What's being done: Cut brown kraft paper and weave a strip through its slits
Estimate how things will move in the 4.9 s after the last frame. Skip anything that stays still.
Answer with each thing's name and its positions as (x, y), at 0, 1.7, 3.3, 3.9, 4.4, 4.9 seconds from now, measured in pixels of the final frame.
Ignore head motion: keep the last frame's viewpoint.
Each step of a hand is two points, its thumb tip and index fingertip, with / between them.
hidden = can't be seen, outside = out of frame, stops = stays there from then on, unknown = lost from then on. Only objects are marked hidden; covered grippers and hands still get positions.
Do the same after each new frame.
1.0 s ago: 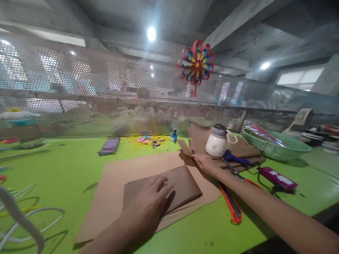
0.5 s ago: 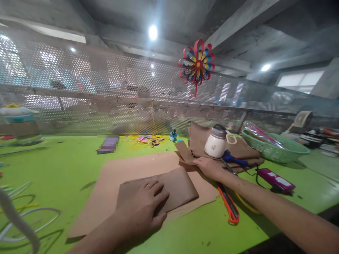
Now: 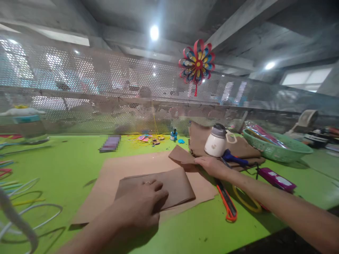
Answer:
stack of folded brown kraft paper: (160, 188) (133, 196) (135, 190) (135, 194) (135, 194) (149, 198)
large light tan paper sheets: (130, 171) (122, 180) (121, 171) (123, 175) stops
left hand: (158, 213)/(162, 204) (137, 206)/(151, 194) (153, 214)/(155, 205) (154, 214)/(154, 205) (149, 219)/(152, 201) (148, 210)/(151, 183)

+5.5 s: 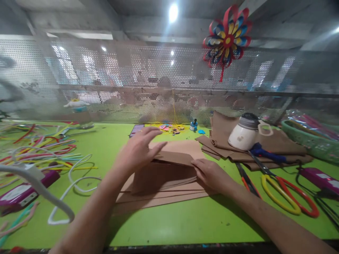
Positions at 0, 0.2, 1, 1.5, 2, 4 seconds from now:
stack of folded brown kraft paper: (165, 173) (165, 171) (169, 179) (166, 176) (164, 183) (170, 179)
left hand: (166, 143)/(164, 134) (152, 138)/(148, 137) (160, 158)/(159, 155) (160, 158)/(158, 156) (168, 166)/(163, 163) (170, 160)/(167, 162)
right hand: (197, 168)/(190, 165) (199, 168)/(192, 164) (207, 171)/(197, 163) (203, 169)/(203, 177) (200, 169)/(196, 161) (251, 153)/(251, 149)

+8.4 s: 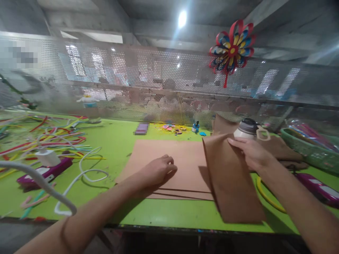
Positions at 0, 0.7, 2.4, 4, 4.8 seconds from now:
long brown kraft paper sheet: (230, 178) (183, 185) (179, 175) (168, 194) (193, 218)
left hand: (175, 170)/(174, 176) (181, 162)/(178, 154) (172, 154)/(173, 148) (169, 162)/(172, 161) (181, 168)/(183, 166)
right hand: (224, 142)/(223, 142) (189, 150)/(190, 149) (198, 179)/(205, 197) (182, 163)/(182, 166) (202, 196)/(212, 206)

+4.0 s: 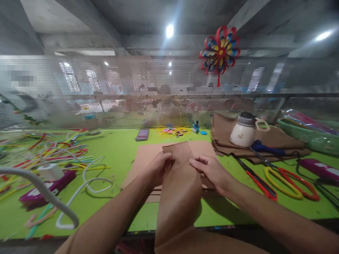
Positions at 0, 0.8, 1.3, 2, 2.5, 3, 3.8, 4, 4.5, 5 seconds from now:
long brown kraft paper sheet: (179, 194) (208, 215) (202, 193) (199, 185) (197, 188) stops
left hand: (176, 161)/(178, 160) (188, 165)/(190, 163) (189, 161)/(194, 160) (191, 162)/(192, 160) (189, 163)/(190, 160) (189, 161)/(188, 162) (193, 165)/(189, 168) (193, 165)/(190, 169) (193, 163)/(190, 167) (191, 165)/(188, 171)
right hand: (188, 160)/(189, 164) (214, 191)/(226, 200) (194, 155)/(192, 151) (197, 161)/(193, 157) (197, 163)/(196, 160) (197, 163)/(196, 165) (195, 167)/(192, 165) (193, 164)/(195, 169) (196, 159)/(198, 171) (194, 162)/(196, 170)

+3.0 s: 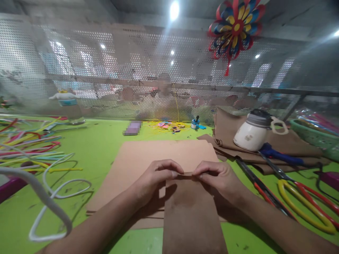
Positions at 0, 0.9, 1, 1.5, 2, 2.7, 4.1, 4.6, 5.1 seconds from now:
long brown kraft paper sheet: (192, 214) (189, 215) (189, 213) (189, 212) (189, 212) (193, 211) (199, 214) (197, 211) (201, 210)
left hand: (184, 174)/(183, 173) (189, 179)/(183, 180) (189, 178)/(184, 181) (189, 175)/(184, 178) (186, 178)/(181, 183) (187, 177)/(178, 184) (187, 180)/(180, 185) (182, 172)/(174, 182) (184, 171)/(175, 183)
right hand: (194, 175)/(193, 178) (191, 181)/(187, 175) (189, 177)/(191, 182) (193, 170)/(195, 186) (191, 174)/(192, 182) unknown

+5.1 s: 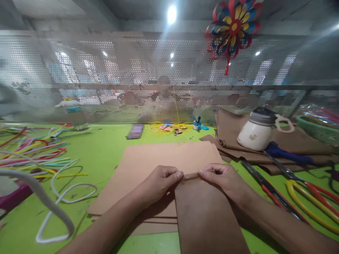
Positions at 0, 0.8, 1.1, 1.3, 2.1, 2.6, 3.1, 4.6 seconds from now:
long brown kraft paper sheet: (207, 214) (201, 218) (201, 218) (202, 218) (203, 216) (208, 220) (211, 220) (213, 235)
left hand: (187, 174)/(179, 187) (193, 181)/(186, 189) (192, 181)/(185, 188) (193, 182)/(189, 187) (189, 177)/(182, 185) (188, 176)/(181, 185) (184, 175)/(183, 180) (183, 174)/(182, 177)
right hand: (200, 172)/(204, 181) (195, 175)/(199, 186) (193, 178)/(197, 185) (191, 179)/(194, 184) (205, 162)/(207, 169) (200, 170)/(200, 180) (202, 169)/(203, 178) (198, 172)/(198, 177)

